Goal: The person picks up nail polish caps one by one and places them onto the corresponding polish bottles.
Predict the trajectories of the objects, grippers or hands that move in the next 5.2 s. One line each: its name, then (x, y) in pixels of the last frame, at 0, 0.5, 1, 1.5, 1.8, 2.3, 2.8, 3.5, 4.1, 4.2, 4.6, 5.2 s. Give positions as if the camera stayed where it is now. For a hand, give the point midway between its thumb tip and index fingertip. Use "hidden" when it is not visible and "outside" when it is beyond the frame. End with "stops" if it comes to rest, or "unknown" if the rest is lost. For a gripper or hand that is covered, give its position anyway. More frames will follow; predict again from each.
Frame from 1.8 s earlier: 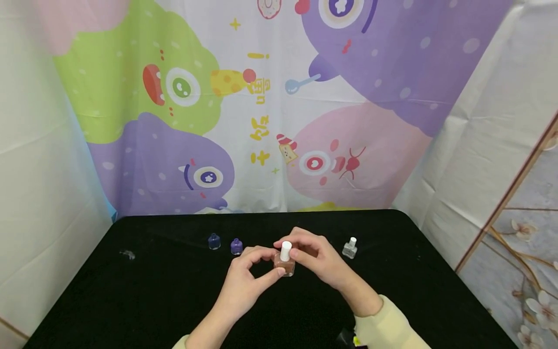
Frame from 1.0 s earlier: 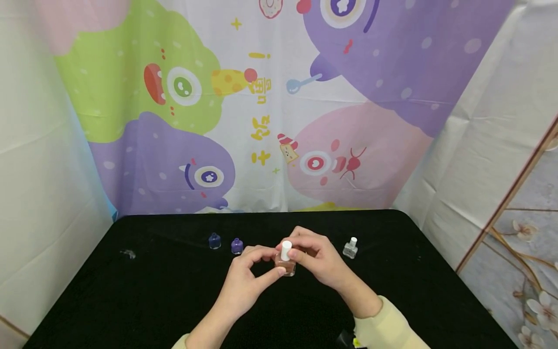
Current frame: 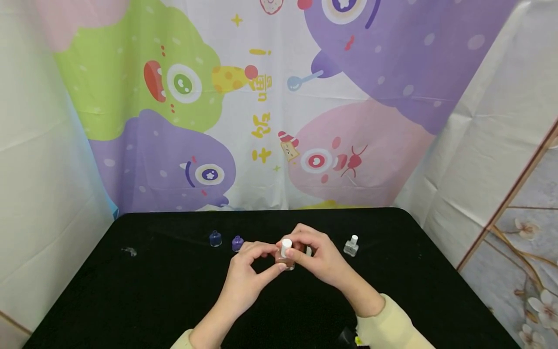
brown nail polish bottle with white cap: (285, 259) (290, 255) (304, 250) (326, 252) (338, 254) (345, 256) (347, 258) stops
left hand: (281, 253) (281, 247) (262, 237) (243, 233) (237, 233) (229, 234) (213, 233) stops
right hand: (280, 245) (287, 242) (301, 238) (321, 240) (332, 242) (339, 244) (342, 246) (344, 247) (347, 247) (346, 248) (347, 246) (350, 237)

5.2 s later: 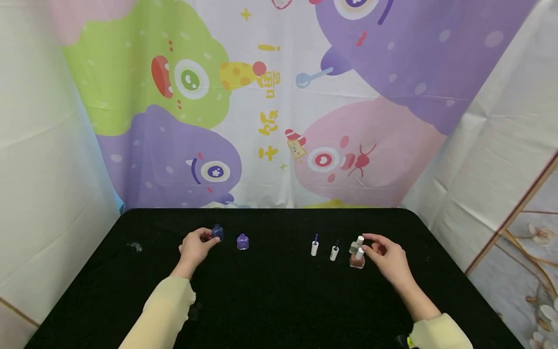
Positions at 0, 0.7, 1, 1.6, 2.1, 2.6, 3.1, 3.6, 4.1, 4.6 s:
dark blue nail polish bottle: (217, 232) (223, 225) (231, 226) (251, 242) (253, 245) (253, 246) (253, 246) (255, 246) (258, 245) (261, 244)
white cap with dark blue brush: (334, 253) (334, 253) (334, 253) (334, 253) (333, 252) (334, 251) (335, 248) (339, 241) (343, 233) (345, 224)
left hand: (216, 232) (223, 226) (231, 227) (248, 242) (251, 245) (251, 246) (251, 245) (253, 245) (257, 243) (259, 242)
right hand: (356, 238) (341, 244) (336, 246) (330, 247) (328, 247) (328, 246) (330, 241) (334, 236) (336, 227) (338, 219)

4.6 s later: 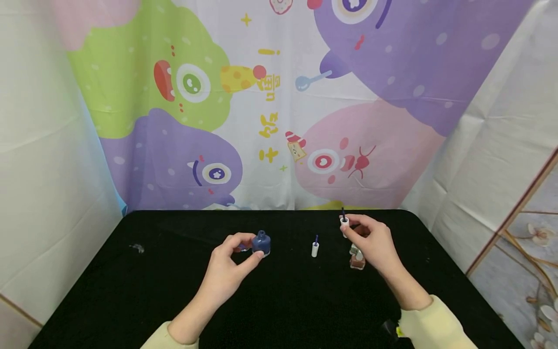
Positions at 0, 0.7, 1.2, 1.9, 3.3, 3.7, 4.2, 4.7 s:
dark blue nail polish bottle: (262, 244) (271, 243) (276, 245) (280, 249) (285, 254) stops
white cap with dark blue brush: (344, 225) (342, 215) (336, 210) (327, 211) (314, 221) (313, 221) (311, 223) (305, 233)
left hand: (260, 243) (269, 242) (273, 244) (277, 247) (282, 252) stops
right hand: (337, 220) (332, 212) (325, 208) (312, 211) (306, 221) (306, 221) (303, 223) (297, 232)

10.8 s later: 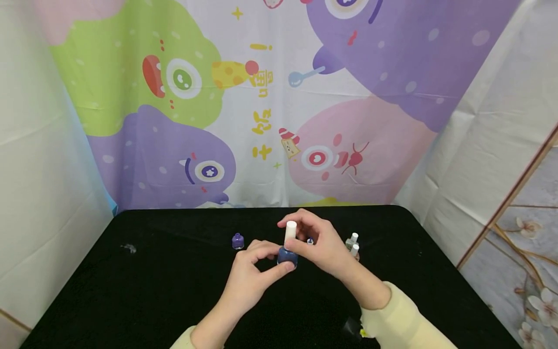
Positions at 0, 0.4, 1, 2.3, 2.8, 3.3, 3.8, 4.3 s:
right hand: (281, 230) (285, 234) (286, 236) (287, 238) (289, 240) (288, 238) (285, 233) (285, 239)

